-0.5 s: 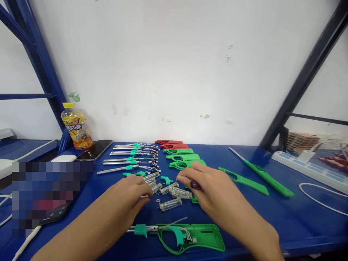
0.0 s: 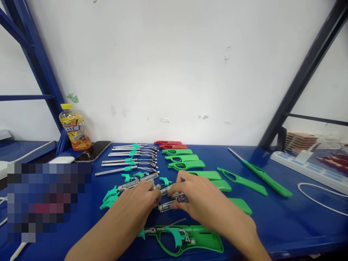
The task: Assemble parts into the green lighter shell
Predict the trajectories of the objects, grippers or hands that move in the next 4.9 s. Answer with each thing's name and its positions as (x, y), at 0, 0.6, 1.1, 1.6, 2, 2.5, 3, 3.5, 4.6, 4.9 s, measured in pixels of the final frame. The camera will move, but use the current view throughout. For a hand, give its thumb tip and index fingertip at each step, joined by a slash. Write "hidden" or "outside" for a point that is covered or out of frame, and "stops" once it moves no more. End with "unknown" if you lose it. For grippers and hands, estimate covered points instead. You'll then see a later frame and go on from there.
clear plastic gas tank: (169, 206) (168, 193) (170, 182) (170, 182) (163, 184) (177, 187) (203, 220) (202, 221) (198, 221) (198, 221)
small metal valve lever: hidden hidden hidden hidden (157, 184) (167, 188) (192, 218) (191, 220) (187, 220) (187, 219)
screwdriver with dark handle: (184, 199) (181, 193) (186, 183) (186, 183) (218, 186) (200, 196) (218, 219) (215, 220) (211, 221) (210, 221)
left hand: (148, 203)/(153, 204) (149, 191)/(152, 200) (153, 176)/(159, 181) (163, 177)/(158, 184) (157, 177)/(135, 187) (170, 182)/(162, 187) (175, 223)/(181, 215) (171, 213)/(181, 226) stops
right hand: (174, 207)/(168, 201) (176, 197)/(168, 197) (169, 185)/(166, 183) (170, 184)/(166, 183) (184, 187)/(160, 183) (188, 193)/(174, 191) (209, 229)/(203, 228) (208, 227)/(200, 227) (204, 228)/(198, 227) (204, 227)/(198, 227)

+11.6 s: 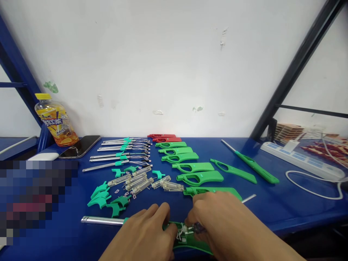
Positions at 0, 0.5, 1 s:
screwdriver with dark handle: (199, 228) (201, 229) (198, 220)

